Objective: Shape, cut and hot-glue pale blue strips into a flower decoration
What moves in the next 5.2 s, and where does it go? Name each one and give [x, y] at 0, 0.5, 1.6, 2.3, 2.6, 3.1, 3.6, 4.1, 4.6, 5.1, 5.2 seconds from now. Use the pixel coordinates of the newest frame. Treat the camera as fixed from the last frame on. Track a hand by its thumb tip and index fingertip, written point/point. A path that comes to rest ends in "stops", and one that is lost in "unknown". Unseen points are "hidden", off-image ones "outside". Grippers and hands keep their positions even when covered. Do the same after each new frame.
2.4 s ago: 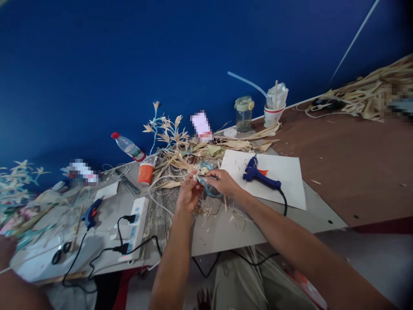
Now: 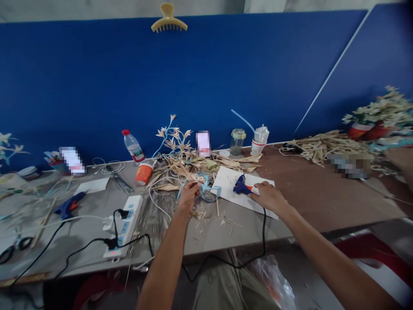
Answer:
dark blue hot glue gun: [247, 189] [246, 188] [231, 185] [218, 191] [218, 190] [217, 192] [217, 191] [217, 192] [216, 192] [230, 188] [236, 186]
right hand: [250, 194]/[254, 188] [248, 197]/[250, 190] [233, 190]/[225, 190] [215, 195]/[216, 202] [214, 195]/[217, 202] [214, 197]/[217, 203] [214, 197]/[217, 203] [215, 197]/[216, 203] [213, 198]/[213, 201] [224, 192]/[224, 193] [229, 190]/[233, 190]

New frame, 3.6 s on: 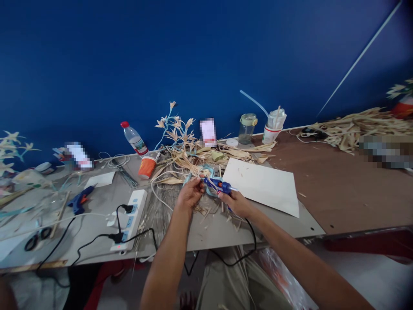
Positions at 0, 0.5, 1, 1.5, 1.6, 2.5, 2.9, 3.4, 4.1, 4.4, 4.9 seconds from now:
dark blue hot glue gun: [221, 187] [222, 187] [221, 188] [236, 183] [243, 180] [255, 189] stops
right hand: [218, 193]/[222, 199] [219, 193]/[221, 199] [217, 194]/[217, 196] [229, 188]/[230, 187] [236, 185]/[240, 184] [207, 173]/[209, 183] [208, 178]/[208, 182] [206, 181]/[205, 183] [205, 184]/[202, 185] [207, 180]/[207, 179] [204, 182]/[205, 183]

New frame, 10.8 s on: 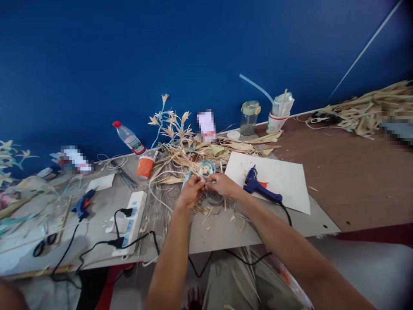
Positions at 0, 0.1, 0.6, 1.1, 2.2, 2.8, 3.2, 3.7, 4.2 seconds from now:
dark blue hot glue gun: [259, 187] [259, 187] [259, 187] [259, 187] [259, 187] [253, 184] [256, 186] [261, 178] [228, 195]
husk flower stem with pale blue strip: [203, 178] [202, 178] [204, 177] [203, 178] [197, 178] [191, 177] [190, 176] [194, 175] [196, 176]
left hand: [208, 180]/[202, 182] [208, 179]/[202, 181] [208, 179]/[202, 178] [205, 178]/[202, 182] [202, 176]/[197, 180] [194, 173]/[191, 177] [194, 173]/[192, 177] [199, 175]/[195, 180] [200, 176]/[198, 180]
right hand: [205, 187]/[207, 187] [206, 186]/[207, 187] [206, 185]/[207, 186] [205, 185]/[207, 185] [228, 192]/[225, 192] [251, 187]/[249, 183] [261, 195]/[261, 178] [262, 183]/[258, 178] [226, 199]/[221, 199]

